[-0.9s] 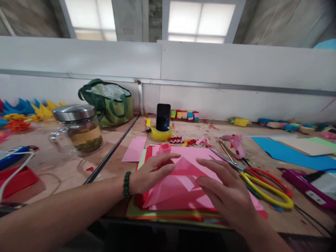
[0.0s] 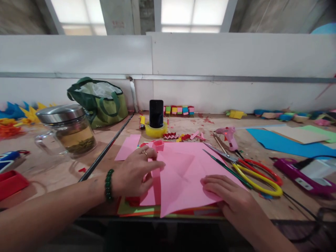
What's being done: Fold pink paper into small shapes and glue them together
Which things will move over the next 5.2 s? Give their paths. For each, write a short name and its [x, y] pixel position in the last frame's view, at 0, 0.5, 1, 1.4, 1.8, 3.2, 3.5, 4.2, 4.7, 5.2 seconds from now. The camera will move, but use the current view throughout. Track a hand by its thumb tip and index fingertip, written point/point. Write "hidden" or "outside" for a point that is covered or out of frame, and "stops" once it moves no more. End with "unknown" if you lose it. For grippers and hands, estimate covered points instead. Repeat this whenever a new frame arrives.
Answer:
pink square paper sheet: [184, 178] [185, 182] [184, 177] [179, 174] [182, 175] [179, 173] [174, 189] [176, 178] [171, 175] [174, 176]
left hand: [150, 175]/[165, 169] [155, 181]/[162, 186] [165, 170]/[168, 160] [165, 177]/[173, 169] [156, 188]/[159, 184] [156, 202]/[166, 191] [153, 200]/[160, 195] [155, 178]/[147, 184] [155, 172]/[145, 175] [156, 166]/[146, 172]
right hand: [230, 198]/[203, 190] [225, 193]/[204, 186] [209, 184]/[205, 164] [195, 181]/[185, 178] [225, 195]/[206, 192] [198, 204]/[190, 201] [205, 207]/[198, 208] [190, 180]/[188, 170] [182, 182]/[183, 156] [191, 179]/[195, 157]

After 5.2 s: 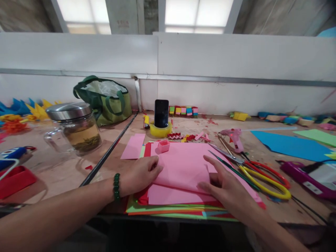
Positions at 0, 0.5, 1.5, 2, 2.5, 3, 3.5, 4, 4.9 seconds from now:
left hand: [163, 165]/[153, 172] [164, 173]/[154, 176] [167, 163]/[165, 168] [166, 161]/[163, 168] [164, 159]/[161, 167] [163, 160]/[160, 167] [164, 160]/[160, 168] [162, 174]/[154, 177] unknown
right hand: [200, 179]/[202, 157] [189, 179]/[191, 162] [192, 177]/[198, 181] [193, 176]/[196, 179] [204, 168]/[210, 155] [208, 166]/[212, 156] [207, 166]/[211, 156] [199, 175]/[198, 164] [188, 165]/[187, 158]

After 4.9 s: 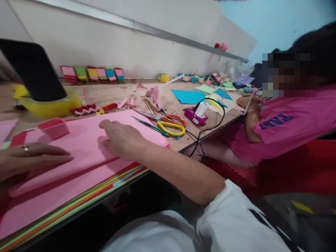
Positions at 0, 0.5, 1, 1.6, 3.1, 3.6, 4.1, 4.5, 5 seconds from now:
pink square paper sheet: [84, 155] [87, 154] [67, 161] [62, 166] [76, 162] [89, 164] [71, 169] [80, 164] [87, 161]
right hand: [100, 140]/[101, 131] [108, 137]/[101, 131] [93, 157]/[78, 168] [95, 162]/[75, 179] [118, 159]/[90, 169] [119, 164]/[110, 174] [110, 170]/[105, 174] [123, 161]/[117, 169] [133, 153]/[131, 163]

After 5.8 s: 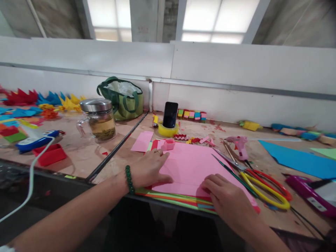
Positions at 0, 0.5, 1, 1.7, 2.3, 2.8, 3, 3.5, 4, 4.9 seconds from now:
pink square paper sheet: [186, 175] [181, 172] [182, 178] [192, 186] [193, 175] [191, 181] [192, 181] [192, 181] [192, 184] [189, 183]
left hand: [174, 179]/[170, 156] [170, 169]/[178, 160] [171, 169]/[180, 162] [171, 190]/[178, 193] [171, 168]/[166, 173] [168, 175]/[166, 179] [172, 173]/[169, 170] [178, 168]/[169, 174] [173, 169]/[166, 179] [170, 168]/[161, 177]
right hand: [213, 186]/[203, 191] [190, 169]/[187, 161] [202, 174]/[190, 171] [209, 190]/[198, 179] [206, 174]/[210, 163] [202, 180]/[206, 170] [205, 176]/[213, 180] [211, 180]/[215, 178] [212, 179]/[214, 172] [210, 174]/[213, 174]

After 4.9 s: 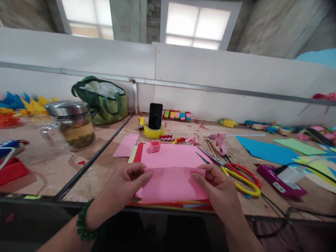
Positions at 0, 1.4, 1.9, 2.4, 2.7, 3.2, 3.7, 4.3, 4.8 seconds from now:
pink square paper sheet: [172, 185] [161, 175] [164, 179] [168, 178] [172, 181] [172, 181] [161, 177] [167, 179] [165, 177]
left hand: [153, 172]/[145, 182] [142, 170]/[157, 183] [142, 172]/[159, 186] [148, 182]/[164, 182] [148, 189]/[160, 190] [150, 190]/[161, 192] [127, 199]/[144, 194] [126, 201]/[142, 197] [140, 194]/[153, 193]
right hand: [192, 173]/[195, 173] [181, 179]/[161, 185] unknown

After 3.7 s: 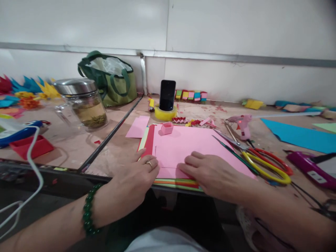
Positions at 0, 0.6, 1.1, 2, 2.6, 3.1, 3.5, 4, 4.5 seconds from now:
pink square paper sheet: [176, 160] [182, 162] [180, 160] [187, 160] [180, 160] [178, 157] [183, 166] [193, 174] [194, 168]
left hand: [142, 178]/[159, 174] [141, 179]/[157, 177] [155, 174]/[167, 174] [172, 168]/[174, 139] [170, 174]/[181, 151] [168, 165]/[161, 132] [172, 191]/[168, 150] [159, 168]/[173, 167] [158, 167]/[170, 169]
right hand: [193, 174]/[186, 175] [223, 180]/[209, 181] [202, 172]/[190, 173] [201, 160]/[193, 151] [179, 161]/[183, 155] [193, 149]/[181, 147] [209, 168]/[199, 169] [218, 178]/[206, 175] [215, 174]/[201, 171]

